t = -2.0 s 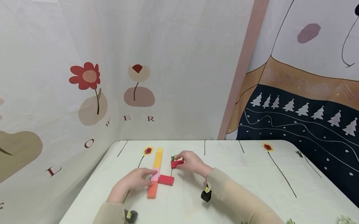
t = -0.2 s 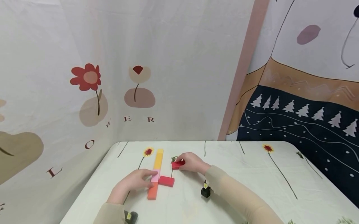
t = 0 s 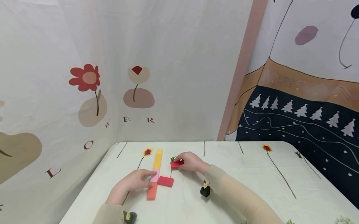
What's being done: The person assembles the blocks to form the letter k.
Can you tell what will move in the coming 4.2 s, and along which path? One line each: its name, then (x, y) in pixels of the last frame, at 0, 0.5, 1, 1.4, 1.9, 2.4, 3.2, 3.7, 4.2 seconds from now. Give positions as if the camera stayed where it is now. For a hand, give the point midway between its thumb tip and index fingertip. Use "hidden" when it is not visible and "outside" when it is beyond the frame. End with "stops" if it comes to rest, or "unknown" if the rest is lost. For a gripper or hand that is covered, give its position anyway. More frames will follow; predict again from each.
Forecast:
red rectangular block: (177, 165) (174, 165) (171, 166) (169, 167) stops
right hand: (171, 166) (168, 166) (165, 168) (164, 168) (162, 169) stops

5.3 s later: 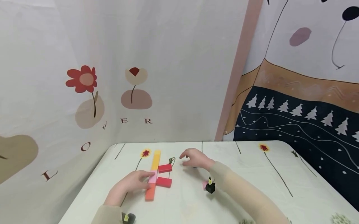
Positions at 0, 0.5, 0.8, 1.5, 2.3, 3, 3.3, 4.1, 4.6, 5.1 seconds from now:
small blue square block: (196, 163) (196, 163) (196, 163) (196, 163) (196, 163) (194, 162) (192, 162) (186, 163) (182, 164) (181, 165)
right hand: (176, 162) (187, 161) (189, 162) (190, 163) (190, 163) (187, 162) (186, 162) (179, 163) (175, 164) (174, 165)

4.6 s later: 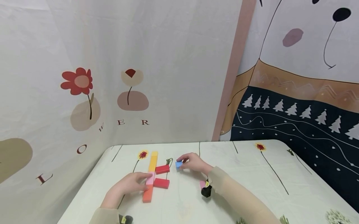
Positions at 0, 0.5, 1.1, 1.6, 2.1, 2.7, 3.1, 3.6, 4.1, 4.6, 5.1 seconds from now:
small blue square block: (179, 165) (178, 165) (176, 166) (175, 167) stops
right hand: (172, 165) (172, 165) (170, 166) (168, 166) (167, 167) (166, 168) (166, 168) (166, 168) (166, 168) (166, 167) (174, 164)

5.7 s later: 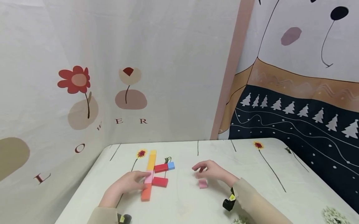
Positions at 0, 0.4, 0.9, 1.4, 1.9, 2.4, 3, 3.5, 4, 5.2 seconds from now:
small pink square block: (203, 184) (203, 184) (203, 183) (202, 184) (203, 184) (202, 183) (202, 182) (199, 181) (194, 180) (184, 181)
right hand: (189, 174) (195, 181) (197, 183) (198, 184) (197, 184) (197, 183) (197, 182) (194, 182) (188, 180) (178, 181)

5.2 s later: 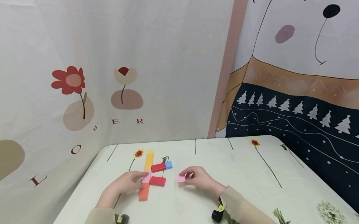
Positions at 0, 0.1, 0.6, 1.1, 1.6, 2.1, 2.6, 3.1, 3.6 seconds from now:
small pink square block: (181, 180) (181, 180) (176, 182) (173, 182) (171, 182) stops
right hand: (175, 180) (174, 180) (170, 182) (167, 183) (164, 183) stops

